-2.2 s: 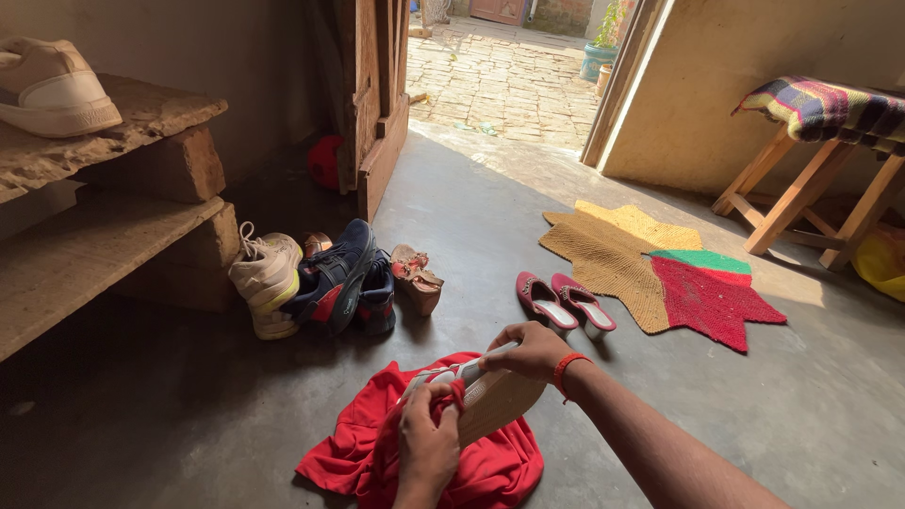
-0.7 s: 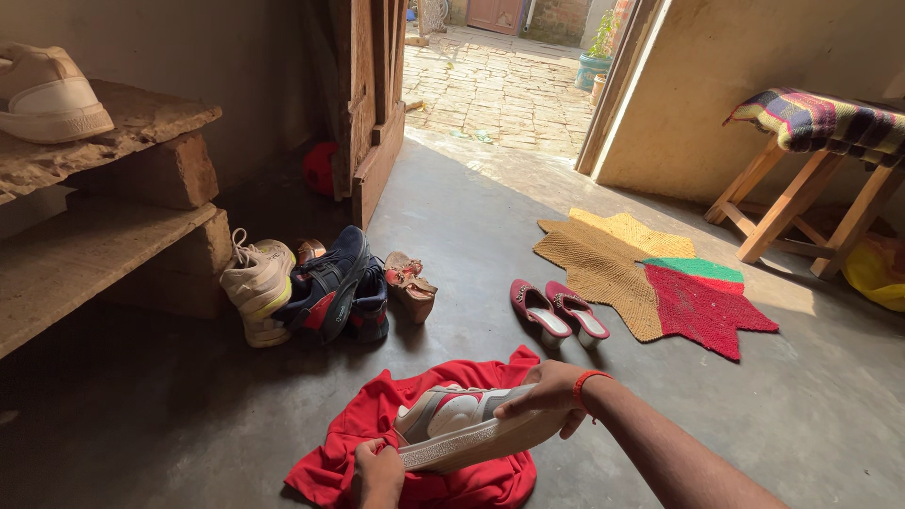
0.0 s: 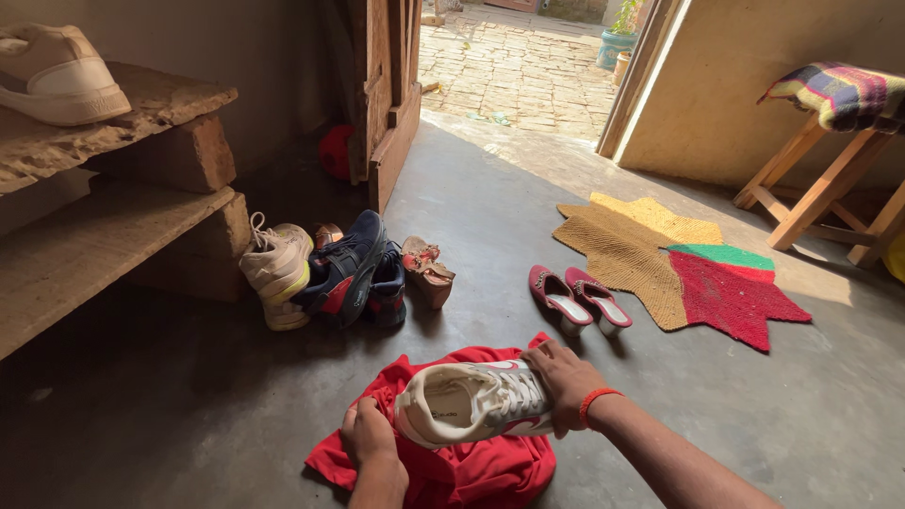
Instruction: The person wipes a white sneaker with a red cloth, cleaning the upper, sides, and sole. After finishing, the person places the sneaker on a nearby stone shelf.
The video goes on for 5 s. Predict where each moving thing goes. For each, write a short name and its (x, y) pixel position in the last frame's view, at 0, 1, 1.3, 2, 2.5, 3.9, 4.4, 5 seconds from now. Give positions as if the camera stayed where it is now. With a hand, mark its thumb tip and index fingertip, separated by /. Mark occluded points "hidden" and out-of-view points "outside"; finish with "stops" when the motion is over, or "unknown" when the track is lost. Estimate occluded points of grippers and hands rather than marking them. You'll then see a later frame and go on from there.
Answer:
red cloth: (438, 452) (419, 423) (422, 410) (431, 401) (437, 402) (424, 406) stops
left hand: (371, 403)/(381, 406) (400, 424)/(395, 433) (379, 392)/(381, 393) (375, 338)/(362, 329) (441, 412)/(443, 398) (424, 444)/(425, 436) (461, 439)/(463, 440) (436, 384)/(431, 402)
right hand: (559, 439)/(522, 355) (468, 389)/(466, 361) (456, 441)/(459, 378) (479, 398)/(467, 388) (457, 394)/(452, 395) (447, 400)/(441, 395) (445, 402)/(442, 393) (468, 399)/(458, 380)

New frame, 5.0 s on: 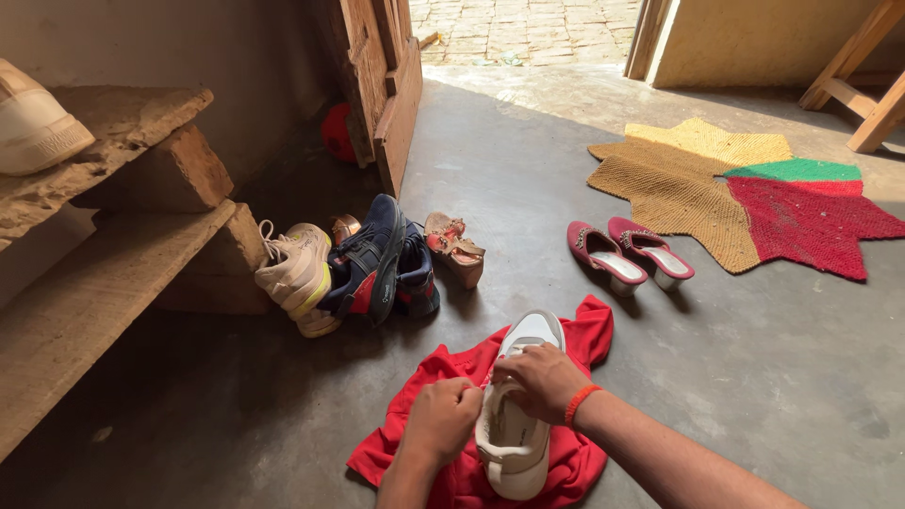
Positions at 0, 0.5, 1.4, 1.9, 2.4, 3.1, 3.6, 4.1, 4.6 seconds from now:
white sneaker with grey and red trim: (520, 407) (501, 383) (351, 237) outside outside outside outside outside outside
red cloth: (467, 417) (497, 340) stops
left hand: (473, 390)/(471, 408) (483, 385)/(462, 385) (347, 276)/(348, 263) outside outside outside outside (164, 211)/(131, 215) (310, 305)/(262, 263)
right hand: (512, 397)/(498, 378) (513, 364)/(488, 336) (380, 242)/(378, 162) (260, 142)/(274, 92) (278, 159)/(287, 115) (275, 203)/(290, 169) (284, 221)/(296, 185) (354, 233)/(342, 196) (429, 257)/(424, 227)

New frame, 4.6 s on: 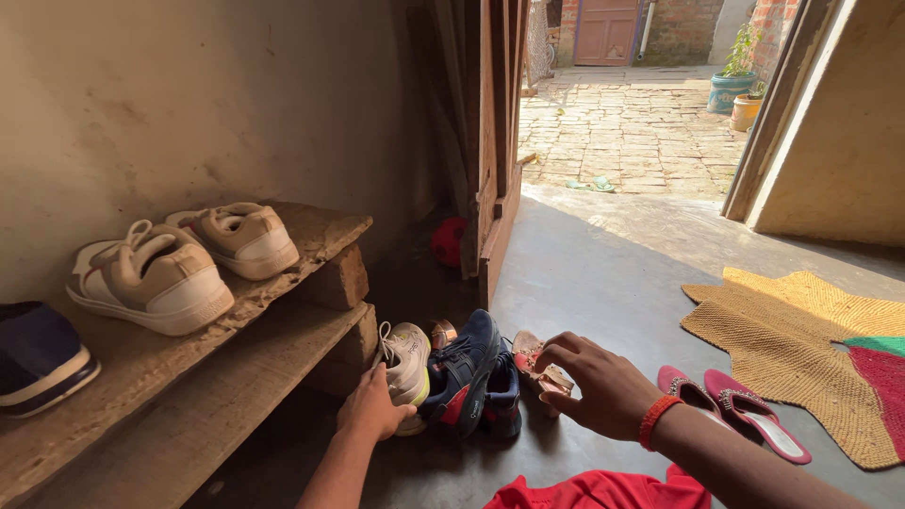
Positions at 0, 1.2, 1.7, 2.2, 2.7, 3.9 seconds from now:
red cloth: (601, 493) (601, 493) (601, 493) (601, 493) outside outside
white running shoe with yellow accents: (404, 363) (537, 441) outside outside outside outside
left hand: (413, 409)/(378, 361) outside/(516, 502) outside outside outside outside
right hand: (542, 397)/(539, 366) (598, 504)/(579, 457) outside outside outside outside

